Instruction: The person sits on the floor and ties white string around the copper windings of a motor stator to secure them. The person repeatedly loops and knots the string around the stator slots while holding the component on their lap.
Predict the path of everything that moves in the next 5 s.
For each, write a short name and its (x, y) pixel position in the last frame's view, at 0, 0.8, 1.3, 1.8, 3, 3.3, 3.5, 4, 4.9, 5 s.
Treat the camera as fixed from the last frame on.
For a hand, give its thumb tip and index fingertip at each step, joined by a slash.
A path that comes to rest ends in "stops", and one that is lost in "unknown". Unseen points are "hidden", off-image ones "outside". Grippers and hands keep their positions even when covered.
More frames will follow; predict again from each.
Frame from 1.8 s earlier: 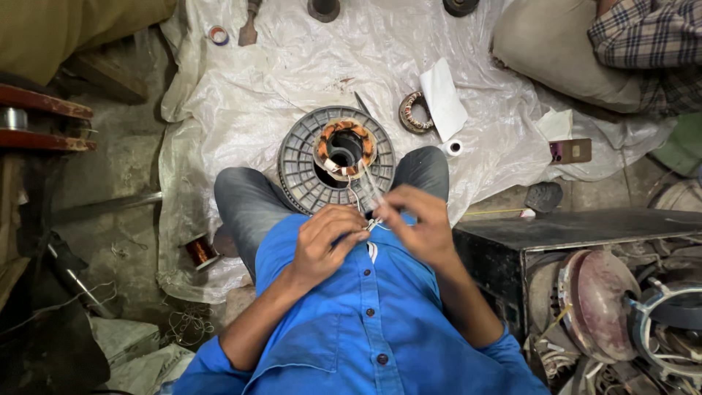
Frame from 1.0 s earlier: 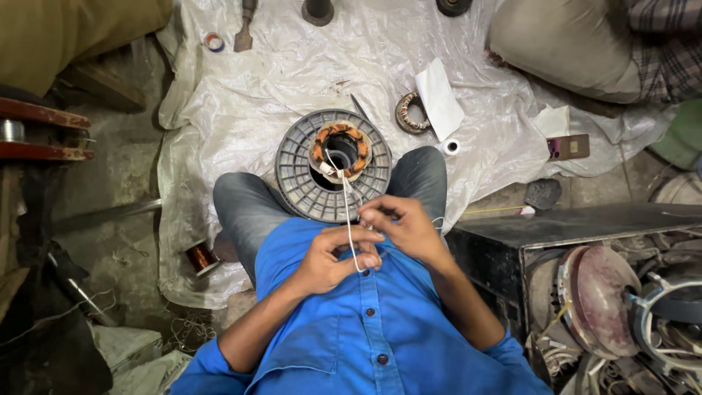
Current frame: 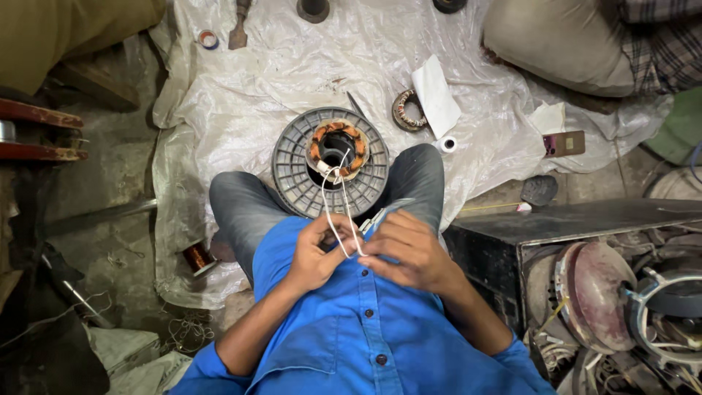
white string: (344, 214) (350, 222) (341, 220) (340, 229) (345, 209) (343, 202) (348, 204) (339, 169) (341, 173) (343, 178)
left hand: (357, 241)/(355, 226) (373, 255)/(378, 252) (353, 266)/(366, 253) (369, 276)/(378, 261) (360, 289)/(365, 270) (346, 277)/(352, 279) (347, 271)/(352, 277) (314, 147)/(312, 126) (322, 118)/(316, 116) (323, 111)/(309, 67)
right hand: (363, 266)/(370, 254) (366, 214)/(360, 207) (426, 200)/(419, 196) (462, 172)/(476, 157) (393, 174)/(396, 171) (442, 167)/(450, 162) (368, 201)/(373, 186) (355, 200)/(359, 194) (351, 204)/(352, 197) (348, 205)/(351, 200)

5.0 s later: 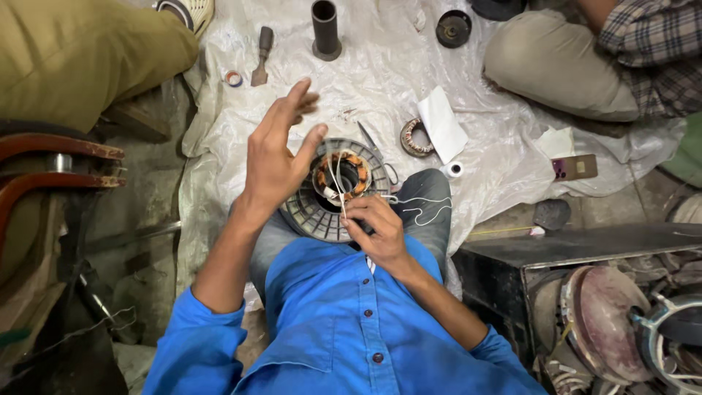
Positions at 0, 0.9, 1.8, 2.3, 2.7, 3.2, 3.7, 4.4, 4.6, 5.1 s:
white string: (341, 195) (355, 195) (351, 199) (352, 201) (352, 200) (342, 181) (344, 173) (356, 201) (429, 202) (371, 200)
left hand: (317, 133)/(305, 96) (342, 203)/(340, 192) (344, 210)/(340, 194) (344, 206)/(341, 191) (341, 198)/(335, 189) (342, 200)/(333, 192) (342, 201)/(342, 190) stops
right hand: (346, 221)/(348, 215) (352, 220)/(356, 216) (376, 210)/(372, 207) (361, 219)/(364, 214) (365, 218)/(369, 214) (353, 164)/(354, 159) (351, 150)/(354, 147) (371, 216)/(376, 209) (528, 224)/(538, 215) (380, 214)/(391, 196)

